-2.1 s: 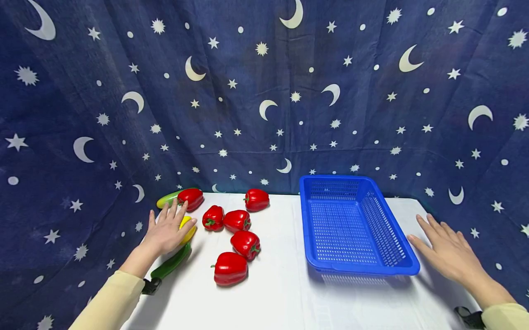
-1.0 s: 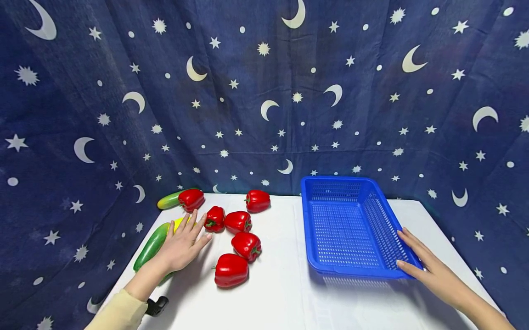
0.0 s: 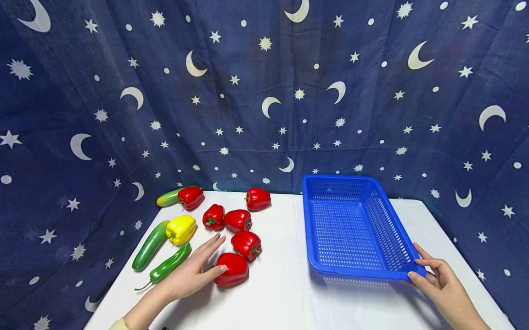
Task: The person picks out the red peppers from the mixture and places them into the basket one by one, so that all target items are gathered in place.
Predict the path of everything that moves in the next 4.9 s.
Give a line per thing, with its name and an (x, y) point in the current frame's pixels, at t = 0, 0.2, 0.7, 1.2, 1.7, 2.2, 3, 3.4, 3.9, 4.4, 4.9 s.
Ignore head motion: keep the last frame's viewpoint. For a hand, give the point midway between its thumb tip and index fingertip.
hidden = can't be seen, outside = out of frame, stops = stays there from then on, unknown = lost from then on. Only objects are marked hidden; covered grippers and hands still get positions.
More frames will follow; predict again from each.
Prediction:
red bell pepper: (231, 270) (231, 270) (231, 270) (231, 271) (233, 273) (235, 277) stops
left hand: (227, 253) (227, 256) (228, 264) (228, 272) (227, 275) (233, 281) (233, 281) (235, 277) stops

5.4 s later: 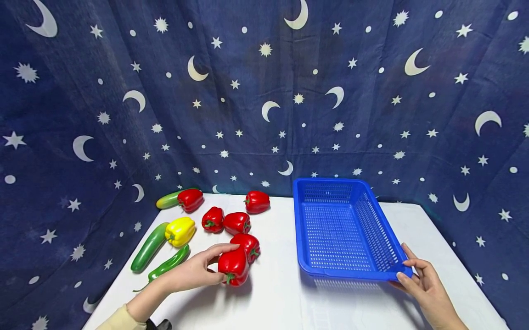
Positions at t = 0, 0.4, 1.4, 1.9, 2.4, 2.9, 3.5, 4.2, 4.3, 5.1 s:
red bell pepper: (233, 265) (236, 258) (250, 219) (262, 208) (283, 201) (301, 198) (314, 195) (321, 195) (323, 193) (348, 194)
left hand: (233, 264) (236, 256) (250, 218) (263, 207) (283, 200) (302, 197) (315, 193) (322, 192) (325, 190) (349, 192)

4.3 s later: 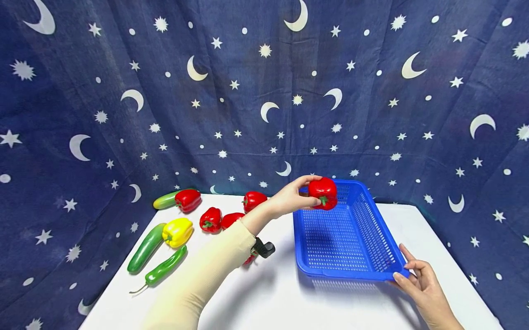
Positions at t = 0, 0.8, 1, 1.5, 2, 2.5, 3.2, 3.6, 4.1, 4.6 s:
red bell pepper: (322, 193) (346, 195) (350, 195) (356, 190) (348, 197) (350, 203) (346, 212) (346, 216) (348, 214) (348, 212)
left hand: (324, 191) (348, 193) (351, 192) (357, 188) (349, 195) (351, 202) (348, 210) stops

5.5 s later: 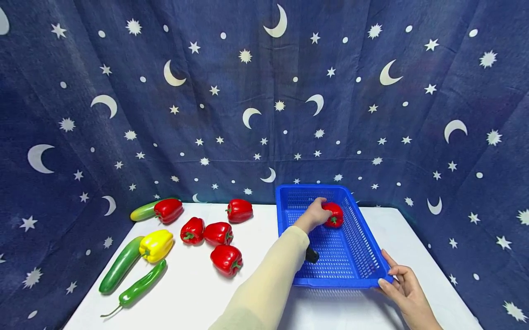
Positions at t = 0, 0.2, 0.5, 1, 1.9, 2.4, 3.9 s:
left hand: (331, 207) (332, 202) (332, 196) (331, 190) (317, 196) (298, 195) (237, 204)

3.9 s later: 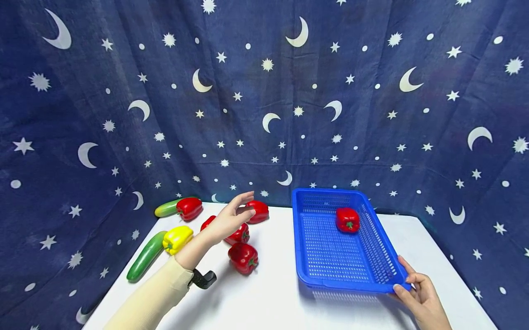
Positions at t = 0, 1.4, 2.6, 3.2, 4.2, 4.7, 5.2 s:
left hand: (255, 203) (241, 231) (246, 255) (250, 261) stops

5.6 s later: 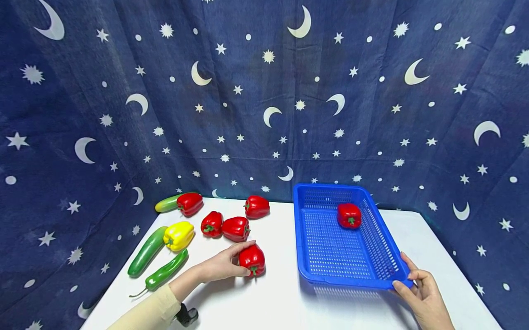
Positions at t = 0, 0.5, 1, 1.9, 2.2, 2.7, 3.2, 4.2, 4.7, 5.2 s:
red bell pepper: (251, 259) (252, 260) (254, 247) (268, 227) (273, 221) (288, 212) (298, 203) (321, 190) (331, 185) (336, 183)
left hand: (254, 258) (254, 257) (257, 247) (269, 227) (273, 220) (289, 210) (299, 202) (322, 188) (333, 183) (337, 180)

